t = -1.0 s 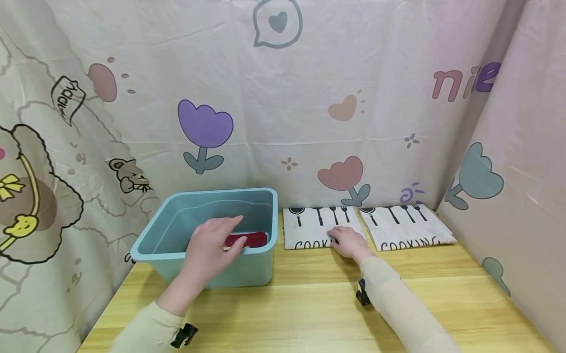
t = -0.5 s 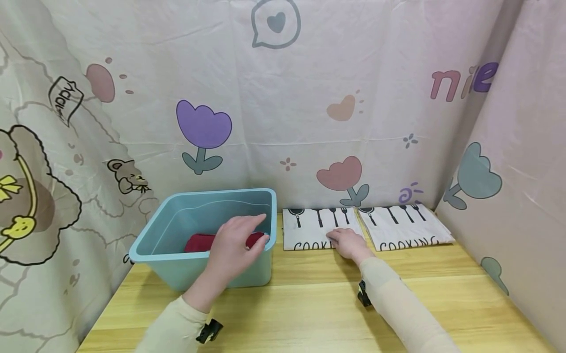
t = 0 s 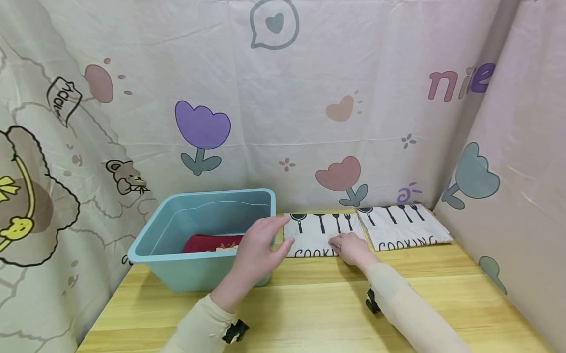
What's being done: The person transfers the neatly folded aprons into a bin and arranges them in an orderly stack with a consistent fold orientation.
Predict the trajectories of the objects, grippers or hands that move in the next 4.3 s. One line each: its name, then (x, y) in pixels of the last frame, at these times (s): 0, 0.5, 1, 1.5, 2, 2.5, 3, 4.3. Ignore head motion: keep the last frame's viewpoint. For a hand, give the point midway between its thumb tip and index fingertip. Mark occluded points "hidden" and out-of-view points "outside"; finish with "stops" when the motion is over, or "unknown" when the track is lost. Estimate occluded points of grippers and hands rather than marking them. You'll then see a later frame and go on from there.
folded white apron with utensil print: (324, 234) (329, 245) (332, 253) (337, 264) stops
left hand: (287, 232) (299, 233) (311, 243) (305, 246) (298, 245) (293, 245) (290, 248) (288, 253)
right hand: (326, 247) (332, 260) (336, 270) (341, 283) (349, 268) (372, 248) (378, 250) (376, 256)

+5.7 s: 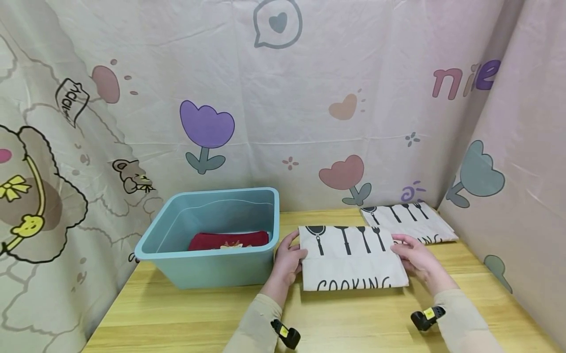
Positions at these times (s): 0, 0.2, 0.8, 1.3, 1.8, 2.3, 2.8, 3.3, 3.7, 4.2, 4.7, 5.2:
folded white apron with utensil print: (350, 257) (354, 255) (363, 245) (364, 236) (355, 228) (340, 221) (317, 216) (300, 213) (286, 211) (268, 207) (248, 203) (232, 205)
left hand: (298, 243) (300, 240) (306, 228) (304, 217) (293, 207) (277, 200) (254, 195) (236, 193) (221, 192) (203, 186) (186, 184) (172, 187)
right hand: (386, 245) (389, 241) (405, 228) (409, 219) (402, 210) (389, 204) (368, 198) (351, 195) (337, 192) (319, 189) (298, 187) (281, 189)

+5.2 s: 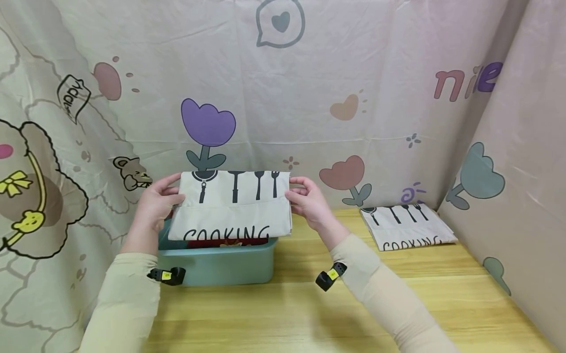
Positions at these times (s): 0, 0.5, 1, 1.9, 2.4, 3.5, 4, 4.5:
folded white apron with utensil print: (233, 204) (221, 208) (215, 210) (230, 236) stops
left hand: (173, 185) (163, 188) (159, 191) (161, 199) (171, 201) (195, 217) (206, 225) (221, 231)
right hand: (281, 188) (268, 192) (260, 196) (263, 195) (272, 193) (317, 216) (352, 222) (371, 228)

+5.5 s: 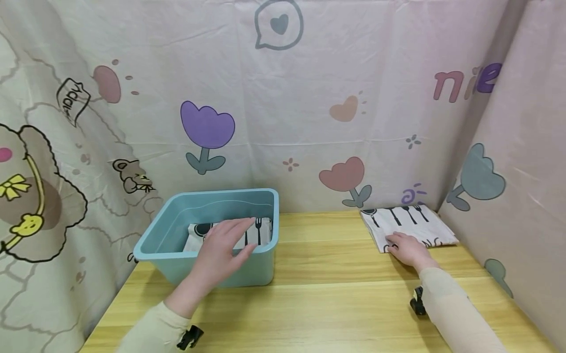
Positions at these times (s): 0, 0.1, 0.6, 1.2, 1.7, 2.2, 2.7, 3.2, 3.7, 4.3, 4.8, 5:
folded white apron with utensil print: (409, 227) (409, 228) (409, 229) (404, 233) (393, 239) (376, 246) (358, 254) stops
left hand: (249, 235) (254, 234) (288, 235) (320, 246) (317, 244) (312, 241) (303, 243) (301, 247) (300, 245) (302, 246) stops
right hand: (386, 246) (385, 246) (385, 247) (378, 252) (365, 261) (347, 269) (327, 280) (324, 280) (342, 259) (386, 241) (394, 247) (392, 249)

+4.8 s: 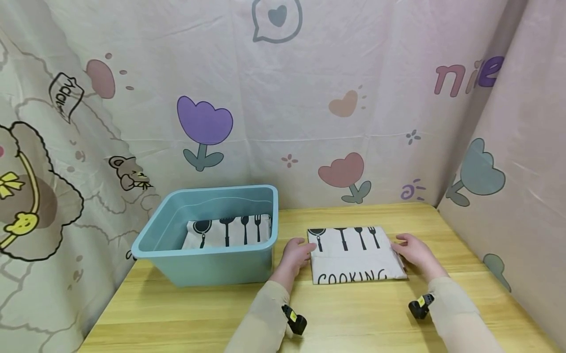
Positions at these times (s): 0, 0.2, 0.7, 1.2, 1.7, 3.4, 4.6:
folded white apron with utensil print: (356, 254) (355, 254) (356, 254) (354, 255) (354, 255) (372, 237) (341, 213)
left hand: (304, 244) (305, 244) (306, 246) (307, 248) (304, 249) (314, 226) (279, 198)
right hand: (393, 243) (391, 245) (389, 248) (387, 247) (384, 245) (410, 227) (386, 201)

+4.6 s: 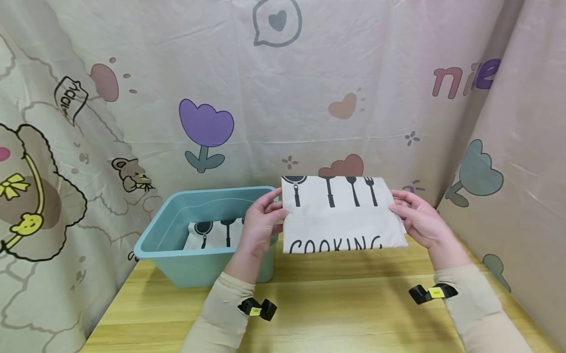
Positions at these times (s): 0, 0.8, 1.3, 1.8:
folded white apron with utensil print: (341, 213) (293, 211) (272, 212) (249, 211)
left hand: (279, 199) (234, 200) (213, 201) (191, 199)
right hand: (386, 202) (339, 198) (316, 198) (294, 198)

